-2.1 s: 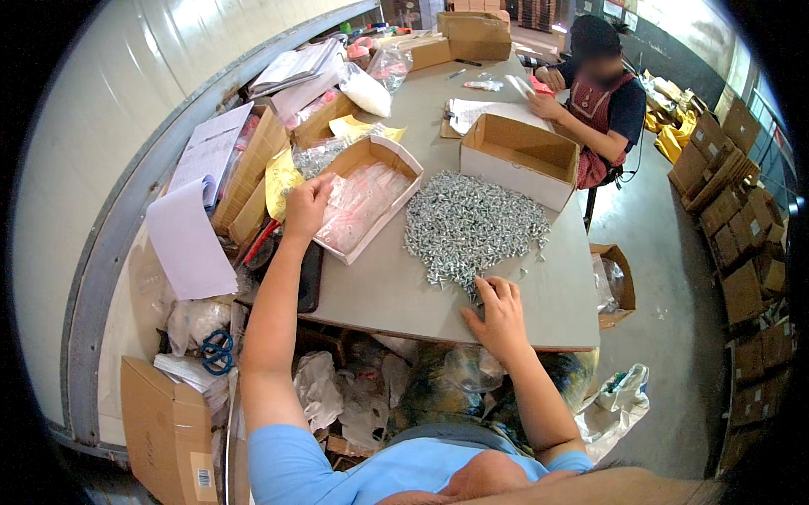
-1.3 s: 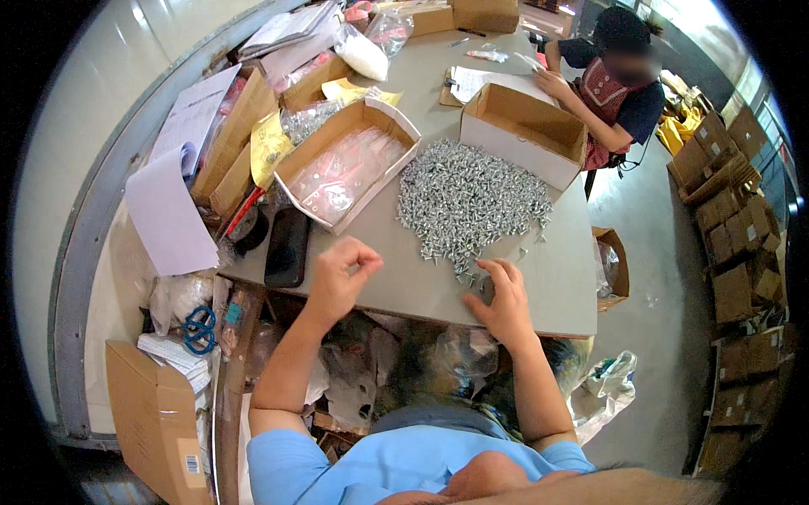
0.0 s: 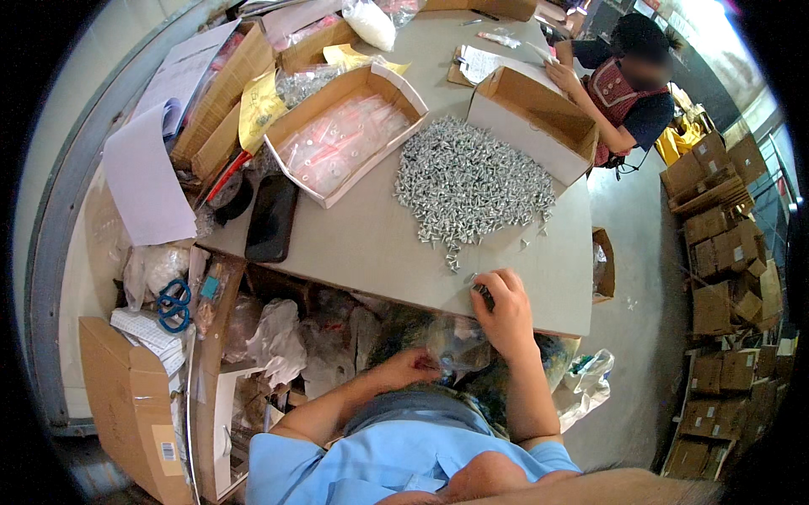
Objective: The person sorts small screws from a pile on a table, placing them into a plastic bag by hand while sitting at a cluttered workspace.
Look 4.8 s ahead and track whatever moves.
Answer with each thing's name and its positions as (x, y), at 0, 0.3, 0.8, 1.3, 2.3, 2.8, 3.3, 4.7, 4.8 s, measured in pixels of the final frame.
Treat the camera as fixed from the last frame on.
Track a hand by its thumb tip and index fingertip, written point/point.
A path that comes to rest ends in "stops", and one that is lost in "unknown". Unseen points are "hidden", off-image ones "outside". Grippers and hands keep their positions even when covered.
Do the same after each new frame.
small clear zip bag: (434, 372) (452, 362) stops
left hand: (438, 378)/(437, 371) (460, 377)/(458, 354) (463, 374)/(463, 356) (469, 371)/(468, 359) (471, 375)/(469, 366) (468, 375)/(469, 363) (468, 376)/(466, 367) (467, 375)/(468, 362) (469, 375)/(470, 358)
right hand: (477, 295)/(481, 280) (477, 301)/(480, 292) (472, 310)/(474, 303) (455, 272)/(460, 258) (472, 264)/(475, 257) (487, 267)/(491, 262) (469, 265)/(473, 246) (456, 273)/(465, 268) (462, 281)/(470, 277)

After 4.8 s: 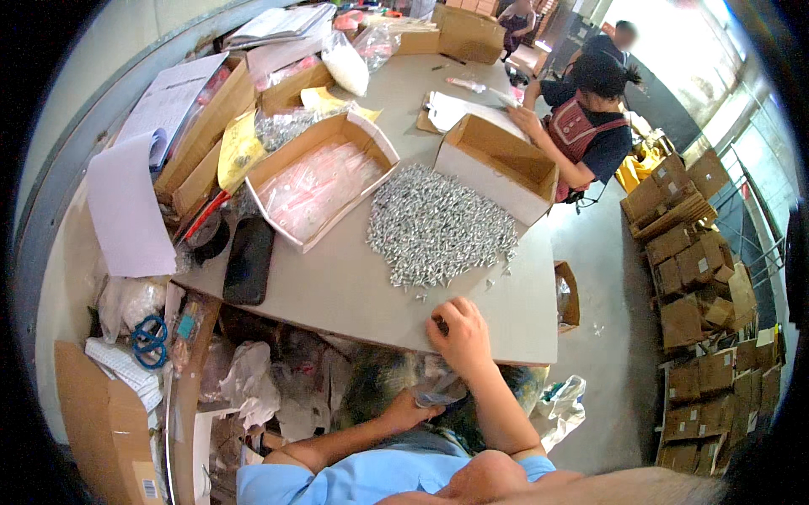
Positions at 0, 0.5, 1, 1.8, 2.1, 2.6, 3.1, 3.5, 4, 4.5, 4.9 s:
small clear zip bag: (431, 399) (429, 398) (427, 400) (426, 399) (426, 399) (428, 400) (427, 399) (427, 400) (423, 399) (414, 397) (384, 403)
clear plastic funnel: (439, 381) (438, 378) (435, 379) (434, 378) (433, 379) (435, 380) (434, 379) (433, 377) (428, 377) (417, 378) hidden
left hand: (444, 409)/(443, 393) (443, 408)/(441, 390) (441, 409)/(438, 397) (443, 406)/(439, 399) (441, 407)/(438, 397) (442, 407)/(438, 398) (442, 406)/(436, 400) (443, 406)/(441, 397) (439, 406)/(438, 396) (434, 401)/(425, 390) (388, 427)/(398, 403)
right hand: (433, 321)/(440, 317) (501, 288)/(502, 261) (463, 325)/(459, 296) (444, 311)/(449, 296) (434, 360)/(434, 352) (444, 307)/(448, 284) (442, 306)/(447, 285) (445, 301)/(450, 293) (441, 349)/(440, 343) (445, 356)/(446, 352) (408, 417)/(399, 402)

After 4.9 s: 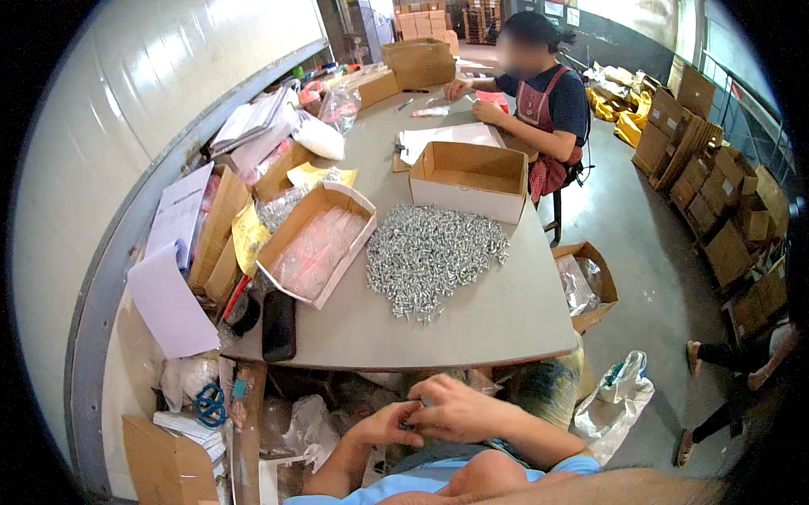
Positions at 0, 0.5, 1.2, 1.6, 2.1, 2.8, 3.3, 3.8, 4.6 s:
small clear zip bag: (412, 423) (428, 406) (392, 317) (386, 184) hidden hidden hidden hidden hidden
small clear zip bag: hidden hidden hidden hidden hidden (322, 246) (311, 249) (367, 393) (462, 424)
left hand: (423, 444)/(432, 422) (426, 404)/(426, 398) (377, 294)/(384, 301) (382, 183)/(372, 160) (272, 172)/(273, 171) (322, 255)/(318, 252) (308, 242)/(307, 242) (379, 376)/(367, 383) (458, 430)/(457, 430)
right hand: (430, 430)/(419, 418) (440, 408)/(443, 399) (465, 362)/(467, 357) (483, 328)/(486, 327) (484, 328)/(486, 329) (483, 332)/(486, 331) (440, 326)/(440, 294) (441, 358)/(441, 313) (463, 347)/(459, 328)

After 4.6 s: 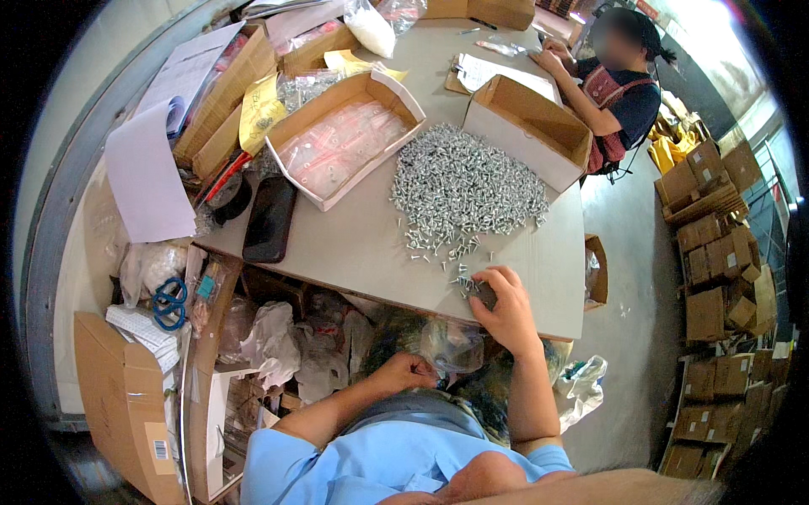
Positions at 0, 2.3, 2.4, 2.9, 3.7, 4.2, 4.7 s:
left hand: (434, 382)/(431, 381) (461, 379)/(462, 365) (460, 379)/(462, 365) (459, 379)/(459, 368) (459, 378)/(459, 369) (458, 377)/(457, 366) (440, 379)/(436, 361)
right hand: (476, 300)/(480, 278) (485, 263)/(484, 253) (484, 247)/(481, 236) (477, 291)/(475, 284) (476, 272)/(478, 260) (476, 313)/(478, 307) (464, 330)/(464, 321)

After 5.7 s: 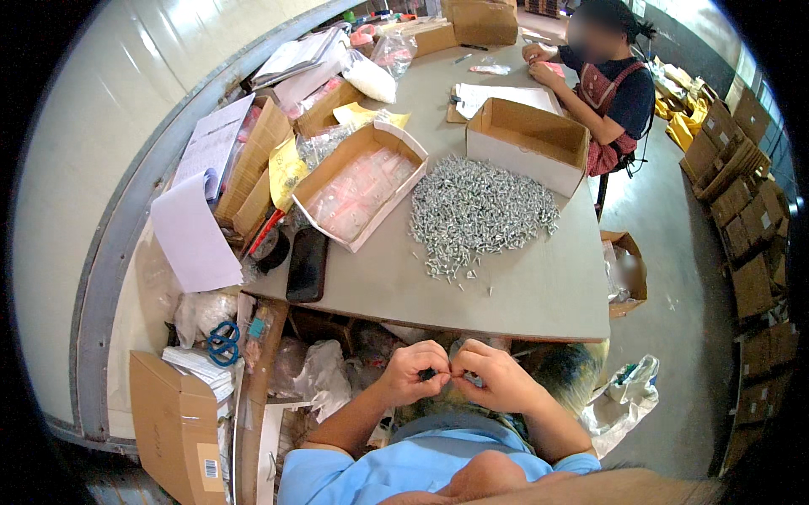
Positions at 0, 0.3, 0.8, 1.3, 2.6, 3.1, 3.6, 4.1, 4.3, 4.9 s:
small clear zip bag: (450, 376) (396, 287) hidden hidden hidden hidden hidden hidden hidden hidden
small clear zip bag: hidden hidden hidden (343, 197) (482, 384) stops
left hand: (444, 374)/(442, 372) (378, 272)/(374, 278) (346, 199)/(341, 198) (339, 185)/(338, 181) (493, 392)/(495, 375) stops
right hand: (460, 381)/(460, 373) (489, 342)/(495, 338) (508, 312)/(513, 310) (512, 309)/(513, 303) (503, 297)/(502, 278) (503, 295)/(501, 283) (501, 293)/(502, 289) (503, 290)/(503, 282) (514, 289)/(514, 281) (501, 290)/(500, 278)

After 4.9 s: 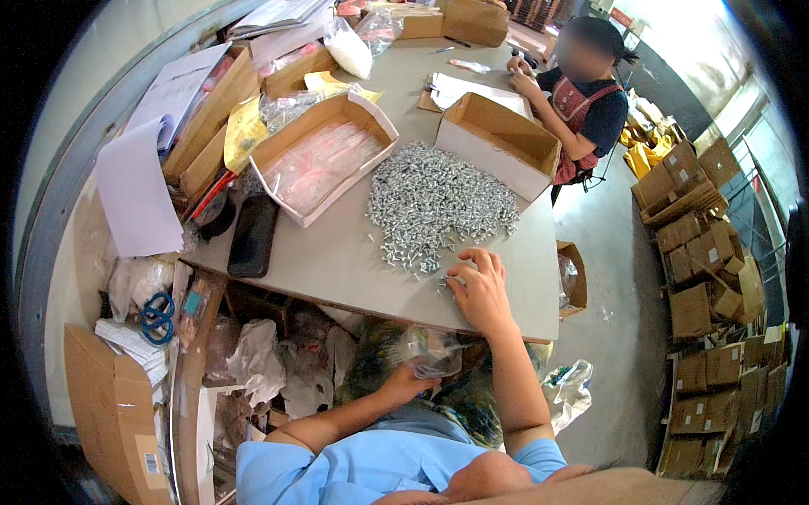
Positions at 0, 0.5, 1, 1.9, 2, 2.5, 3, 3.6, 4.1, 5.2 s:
right hand: (455, 283)/(455, 272) (487, 285)/(490, 275) (477, 290)/(473, 275) (446, 325)/(446, 316) (444, 292)/(446, 281) (442, 297)/(445, 290) (436, 268)/(437, 264) (434, 262)/(435, 258) (564, 262)/(570, 262) (436, 264)/(442, 249)

